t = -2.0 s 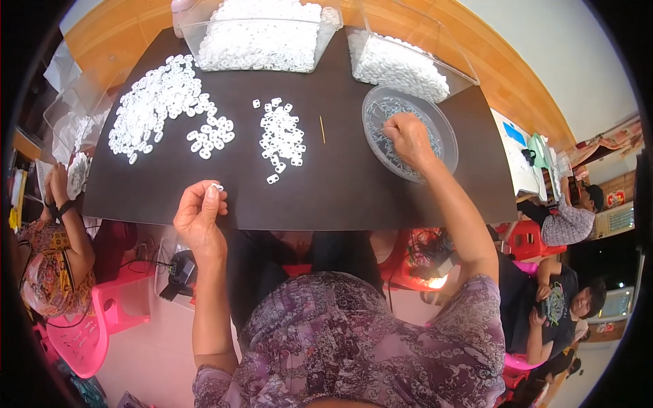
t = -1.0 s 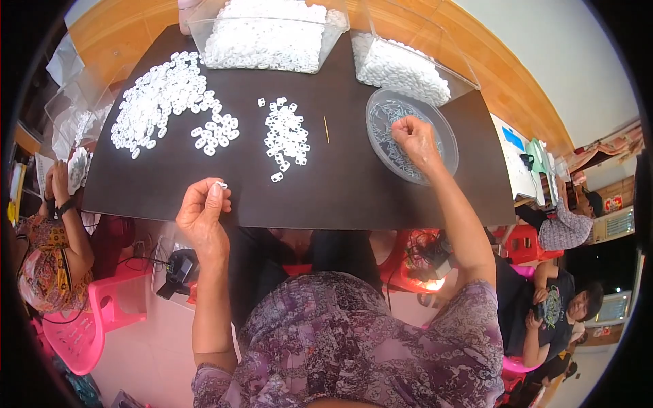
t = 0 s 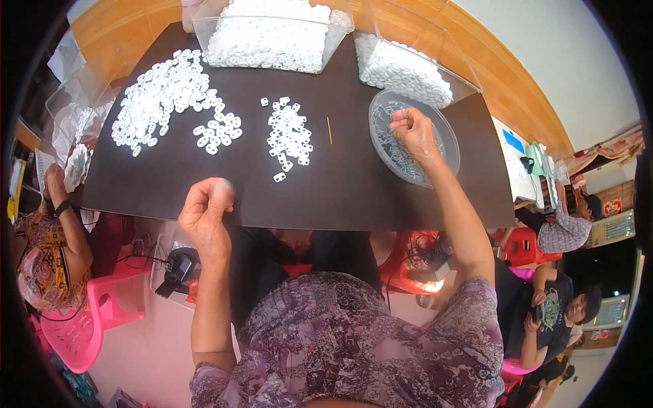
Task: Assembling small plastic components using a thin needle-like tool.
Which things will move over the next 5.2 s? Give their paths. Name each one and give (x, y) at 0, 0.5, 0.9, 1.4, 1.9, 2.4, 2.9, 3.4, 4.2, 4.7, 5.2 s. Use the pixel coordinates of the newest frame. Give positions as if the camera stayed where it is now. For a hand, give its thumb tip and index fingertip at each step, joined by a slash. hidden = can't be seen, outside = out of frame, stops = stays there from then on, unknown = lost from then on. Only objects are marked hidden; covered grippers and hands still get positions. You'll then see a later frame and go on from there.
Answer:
small white square plastic insert: (228, 187) (226, 186) (225, 186) (225, 186) (225, 186) (224, 187) (224, 187) (225, 186) (239, 180) (242, 183) (241, 186)
small metal wire spring: hidden hidden hidden hidden hidden hidden hidden (398, 132) (255, 171) (247, 180) (245, 182)
right hand: (397, 129)/(394, 118) (396, 130)/(392, 124) (398, 134)/(395, 129) (396, 134)/(394, 133) (400, 137)/(398, 134) (396, 135)/(398, 136) (398, 135)/(397, 135) (403, 134)/(405, 137) (264, 172)/(259, 165) (251, 180)/(250, 171) (249, 182)/(248, 172)

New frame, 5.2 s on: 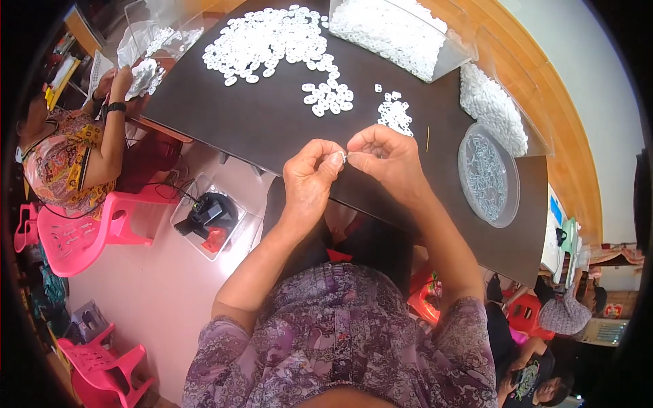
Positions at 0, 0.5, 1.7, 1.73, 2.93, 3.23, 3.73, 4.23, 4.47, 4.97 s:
small white square plastic insert: (342, 157) (340, 158) hidden hidden (339, 153) (338, 151) (336, 150) (334, 150) stops
small metal wire spring: (346, 155) (344, 156) (346, 153) (345, 153) (342, 154) (341, 151) (340, 150) (339, 148) stops
left hand: (341, 153)/(343, 154) (339, 154)/(342, 155) (339, 154)/(339, 155) (338, 155)/(338, 155) (335, 150)/(339, 151) (334, 150)/(338, 151) (329, 151)/(333, 153) (331, 148)/(334, 149) (332, 149)/(335, 150) (326, 149)/(331, 148)
right hand: (351, 157)/(353, 147) (350, 157)/(351, 149) (349, 155)/(349, 147) (349, 155)/(349, 148) (351, 151)/(346, 147) (347, 150)/(346, 149) (339, 151)/(343, 153) (348, 147)/(348, 144) (344, 149)/(347, 150) (363, 120)/(362, 114)

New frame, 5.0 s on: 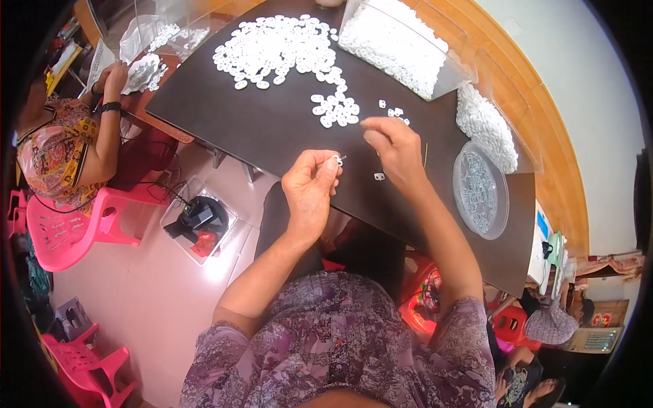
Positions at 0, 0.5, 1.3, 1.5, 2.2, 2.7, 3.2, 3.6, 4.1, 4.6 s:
white oval plastic shell: hidden (352, 119) (355, 130) (353, 140) (346, 151) (341, 153) (339, 155) stops
right hand: (369, 134)/(369, 128) (361, 122)/(359, 119) (359, 125)/(353, 122) (359, 137)/(350, 131) (352, 151)/(346, 144) (348, 153)/(342, 146) (347, 155)/(341, 150) (347, 154)/(340, 151) (348, 156)/(342, 150) (337, 170)/(336, 149)

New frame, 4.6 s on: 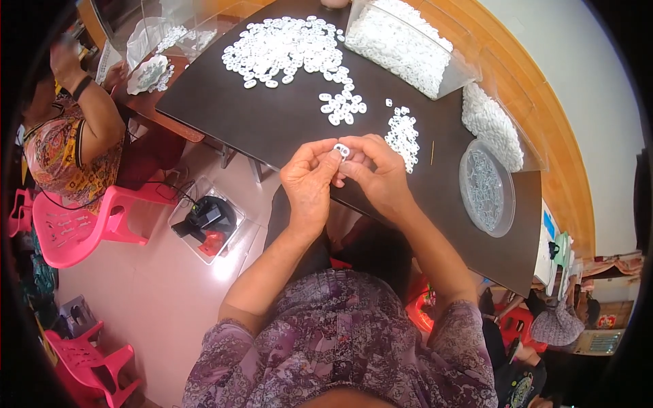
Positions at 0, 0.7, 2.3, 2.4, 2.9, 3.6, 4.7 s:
small white square plastic insert: (341, 151) (344, 150) (334, 167) (333, 168) (348, 159) (523, 97) hidden
white oval plastic shell: (342, 150) (344, 150) (334, 167) (333, 168) (348, 159) (523, 97) hidden
left hand: (336, 151)/(338, 143) (336, 149)/(337, 143) (321, 167)/(327, 165) (319, 169)/(326, 170) (334, 161)/(343, 150) (348, 165)/(348, 155) (377, 170)/(372, 167)
right hand: (344, 166)/(344, 146) (345, 161)/(350, 145) (330, 172)/(341, 158) (330, 173)/(339, 160) (349, 166)/(355, 155) (526, 98)/(528, 95) (391, 175)/(390, 169)

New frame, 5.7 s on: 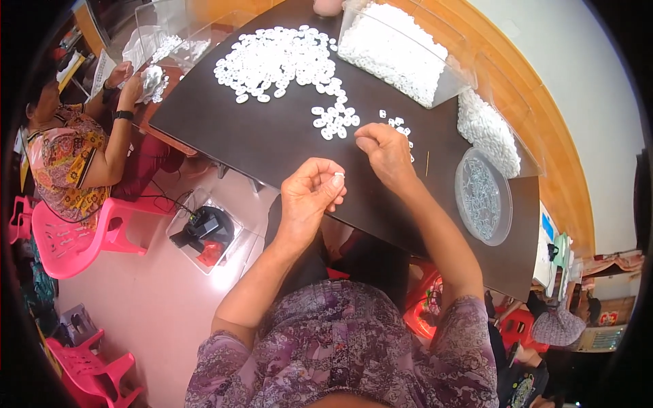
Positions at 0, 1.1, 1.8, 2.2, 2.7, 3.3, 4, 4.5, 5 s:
small white square plastic insert: (339, 175) (344, 177) (337, 176) (339, 180) (338, 179) (340, 178) (369, 185) (360, 186) (352, 186)
small metal wire spring: hidden hidden hidden hidden hidden (467, 188) (386, 188) (366, 188) (359, 188)
left hand: (341, 176)/(341, 173) (342, 175)/(345, 175) (337, 176)/(337, 177) (338, 176)/(339, 177) (337, 175)/(338, 176) (337, 174)/(339, 176) (367, 183)/(368, 182) (359, 185)/(360, 184) (351, 184)/(353, 185)
right hand: (361, 140)/(361, 138) (401, 119)/(399, 117) (478, 179)/(479, 175) (466, 190)/(465, 187) (465, 189)/(466, 189) (470, 193)/(472, 194) (391, 189)/(391, 183) (372, 191)/(372, 183) (366, 190)/(365, 182)

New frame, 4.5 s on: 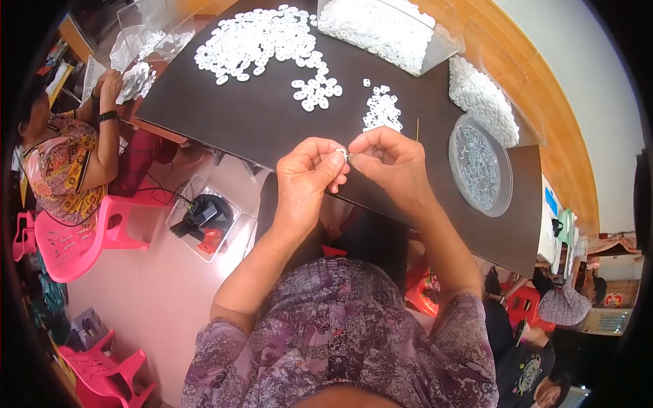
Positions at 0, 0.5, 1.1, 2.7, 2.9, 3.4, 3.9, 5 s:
small white square plastic insert: (342, 153) (334, 153) (325, 154) (315, 149) stops
small metal wire spring: (349, 155) (341, 155) (332, 155) (320, 152) stops
left hand: (340, 152)/(342, 151) (332, 152)/(335, 153) (325, 153)/(329, 156) (316, 150)/(321, 151) (313, 148)/(318, 149) (314, 151)/(320, 151) (313, 150)/(318, 149) (310, 147)/(315, 146)
right hand: (355, 158)/(355, 149) (348, 157)/(348, 149) (337, 160)/(338, 148) (330, 144)/(328, 144) (330, 146)/(328, 146) (326, 152)/(329, 154) (332, 146)/(333, 144) (334, 145)/(333, 146)

